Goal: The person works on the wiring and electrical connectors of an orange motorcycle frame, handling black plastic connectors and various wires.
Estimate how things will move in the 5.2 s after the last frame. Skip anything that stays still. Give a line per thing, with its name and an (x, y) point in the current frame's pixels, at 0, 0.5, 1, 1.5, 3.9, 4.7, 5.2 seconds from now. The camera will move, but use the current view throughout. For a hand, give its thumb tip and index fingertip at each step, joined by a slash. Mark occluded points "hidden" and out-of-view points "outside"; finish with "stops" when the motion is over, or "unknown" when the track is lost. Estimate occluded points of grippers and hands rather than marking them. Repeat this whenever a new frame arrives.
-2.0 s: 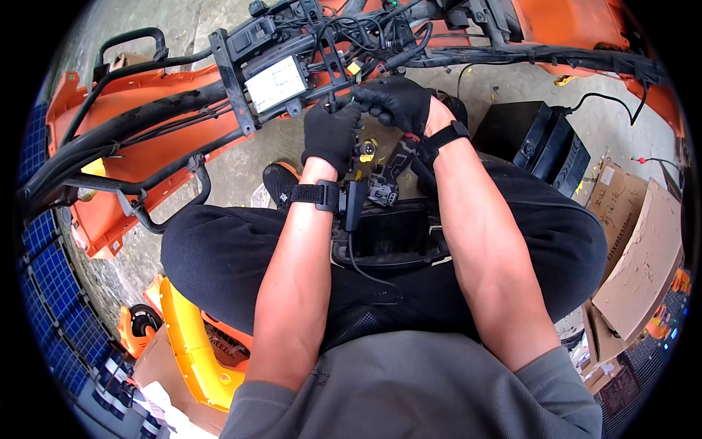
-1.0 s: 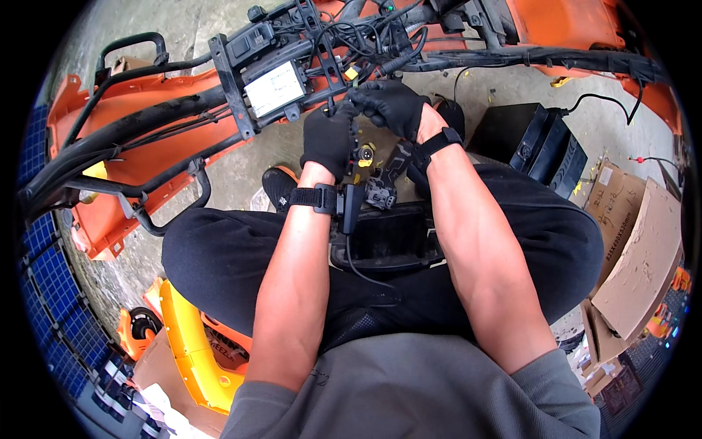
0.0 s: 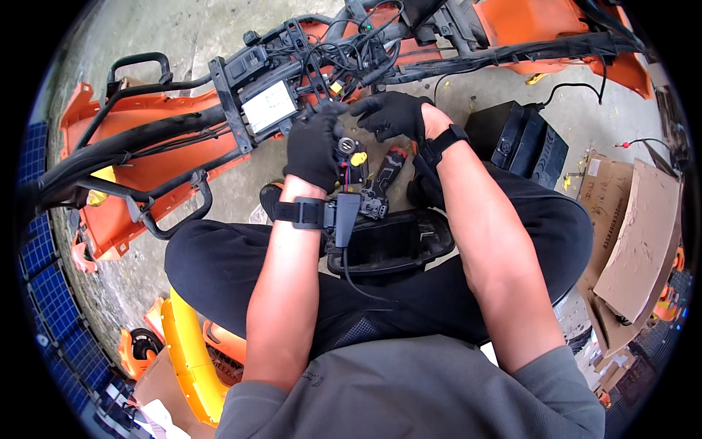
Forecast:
grey metal controller box with wires: (347, 154) (348, 103) (488, 35) (639, 192) hidden hidden hidden
left hand: (338, 125)/(345, 110) (238, 58)/(261, 46) (395, 78)/(358, 17) (520, 125)/(498, 69) (351, 104)/(337, 110) (343, 120)/(344, 119) (345, 113)/(347, 113)
right hand: (363, 123)/(351, 115) (345, 153)/(317, 59) (542, 58)/outside (654, 226)/(667, 189) (662, 224)/(666, 228) (578, 148)/(570, 122) (400, 123)/(400, 112)

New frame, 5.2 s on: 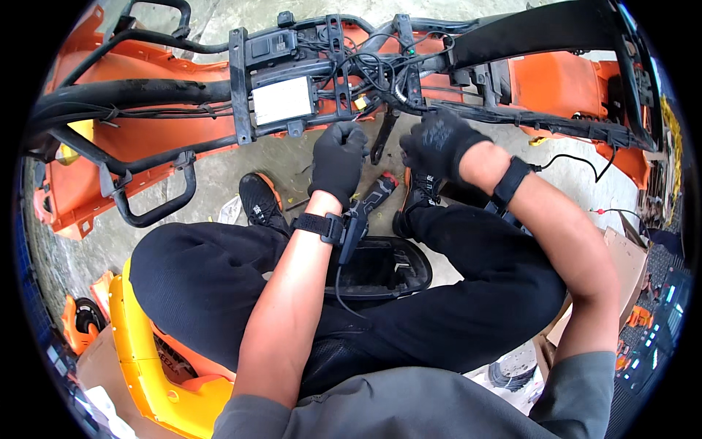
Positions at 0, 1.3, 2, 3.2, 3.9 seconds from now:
left hand: (360, 130)/(361, 130) (375, 129)/(373, 127) (333, 86)/(327, 80) (309, 80)/(315, 80) (327, 139)/(343, 119)
right hand: (414, 156)/(415, 144) (395, 128)/(385, 107) (373, 130)/(376, 120) (370, 134)/(361, 116) (368, 129)/(360, 110)

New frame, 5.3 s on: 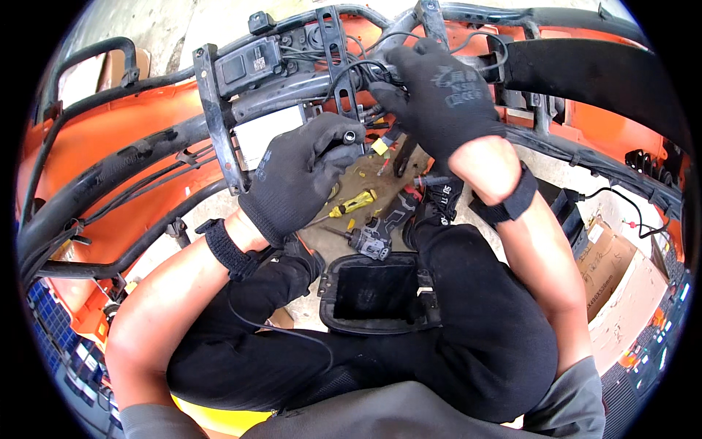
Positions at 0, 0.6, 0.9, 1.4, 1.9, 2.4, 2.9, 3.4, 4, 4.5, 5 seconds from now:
thin black cable with small round plug: (350, 137) (354, 134) (353, 128) (358, 129) (365, 128) (337, 119) (307, 110) (318, 93) (322, 74) (293, 51) (345, 54)
black cable with round socket connector: (392, 75) (388, 96) (383, 98) (373, 108) (372, 111) (377, 110) (369, 80) (336, 86) (366, 80) (368, 84) (368, 77)
left hand: (350, 154)/(361, 133) (353, 149)/(362, 127) (354, 146)/(361, 123) (354, 149)/(361, 122) (356, 162)/(364, 133) (348, 168)/(363, 143) (332, 116)/(330, 84) (325, 104)/(323, 82) (303, 82)/(319, 65) (277, 56)/(293, 53) (323, 46)/(337, 31)
right hand: (389, 77)/(398, 60) (396, 100)/(376, 87) (398, 90)/(375, 84) (393, 86)/(374, 98) (386, 96)/(377, 101) (389, 92)/(377, 88) (388, 71)/(366, 49) (339, 89)/(336, 84) (384, 91)/(376, 91) (383, 102)/(374, 86) (383, 85)/(371, 74)

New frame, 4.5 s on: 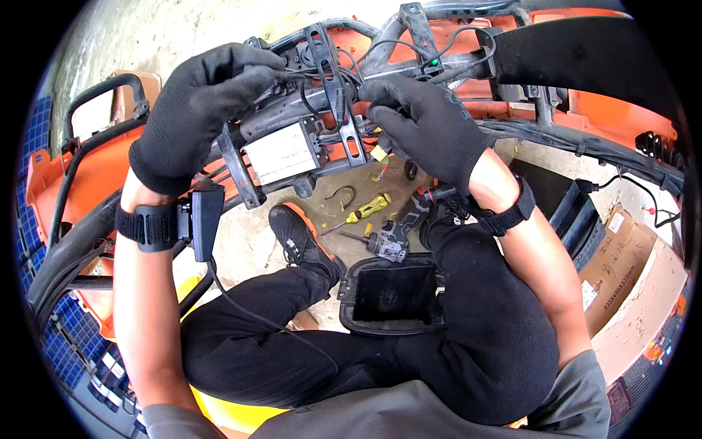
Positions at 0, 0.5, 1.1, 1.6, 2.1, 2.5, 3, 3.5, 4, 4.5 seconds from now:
thin black cable with small round plug: (283, 75) (333, 71) (306, 107) (297, 96) (315, 78) (310, 72) (312, 81) (315, 72) (326, 53) (312, 92)
left hand: (268, 83)/(284, 76) (311, 66)/(323, 49) (302, 110)/(309, 107) (295, 89)/(299, 91) (293, 74)/(302, 56) (305, 67)/(288, 59) (293, 92)/(308, 68) (301, 80)/(316, 62) (311, 69)/(330, 45) (290, 98)/(306, 84)
right hand: (378, 111)/(369, 96) (374, 96)/(363, 86) (373, 104)/(372, 100) (369, 108)/(362, 101) (369, 109)/(362, 103) (363, 112)/(358, 108) (392, 78)/(380, 89) (367, 105)/(367, 108) (362, 110)/(361, 106) (380, 85)/(372, 91)

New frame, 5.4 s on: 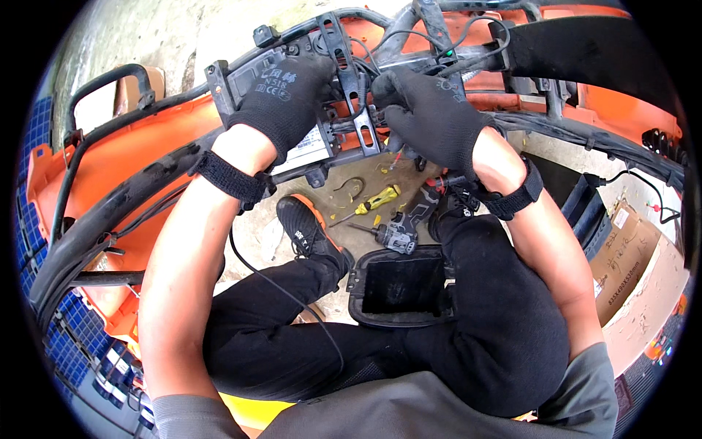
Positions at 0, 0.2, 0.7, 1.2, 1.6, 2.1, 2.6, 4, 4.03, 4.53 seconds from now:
thin black cable with small round plug: (332, 92) (326, 102) (335, 98) (331, 95) (320, 83) (312, 80) (324, 91) (335, 104) (334, 103) (334, 109)
thick black cable with red-ringed connector: (452, 181) (452, 181) (452, 181) (445, 180) (440, 179) (436, 178) (443, 163) (428, 108) stops
left hand: (315, 88)/(323, 78) (312, 98)/(318, 89) (327, 91)/(330, 86) (318, 88)/(327, 81) (309, 81)/(311, 79) (306, 82)/(313, 72) (313, 90)/(324, 75) (332, 100)/(329, 89) stops
right hand: (392, 106)/(382, 97) (392, 108)/(382, 97) (392, 106)/(385, 98) (418, 211)/(412, 187) (403, 172)/(404, 162) (416, 176)/(410, 163) (391, 180)/(384, 143) (353, 115)/(360, 130) (352, 114)/(359, 130) (356, 139)/(343, 128)

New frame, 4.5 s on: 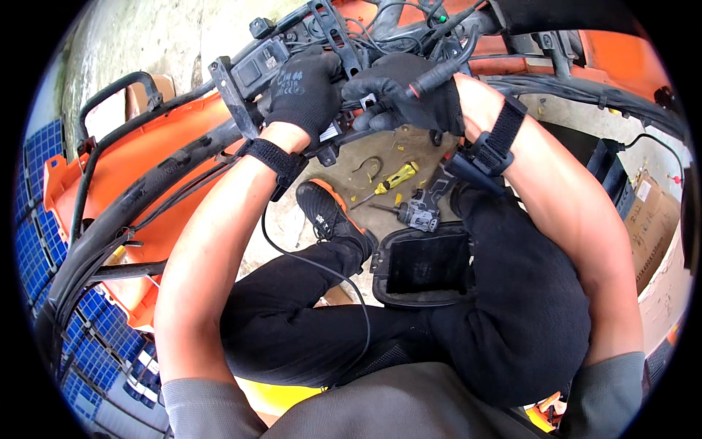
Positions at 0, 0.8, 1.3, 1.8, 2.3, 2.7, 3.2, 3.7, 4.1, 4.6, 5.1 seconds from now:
thick black cable with red-ringed connector: (433, 79) (437, 96) (436, 98) (442, 105) (445, 97) (434, 93) (445, 109) (447, 121) (450, 131) (459, 115) (453, 109)
left hand: (335, 81)/(334, 74) (335, 83)/(332, 73) (333, 83)/(329, 73) (331, 96)/(338, 87) (336, 90)/(338, 86) (334, 86)/(334, 76) (338, 86)/(338, 82) stops
right hand: (363, 115)/(349, 106) (354, 101)/(334, 90) (353, 108)/(330, 95) (357, 83)/(330, 79) (357, 93)/(335, 87) (370, 111)/(350, 88) (352, 105)/(334, 81) (358, 68)/(330, 75) (363, 84)/(335, 82) (370, 75)/(346, 75) (369, 60)/(346, 65)

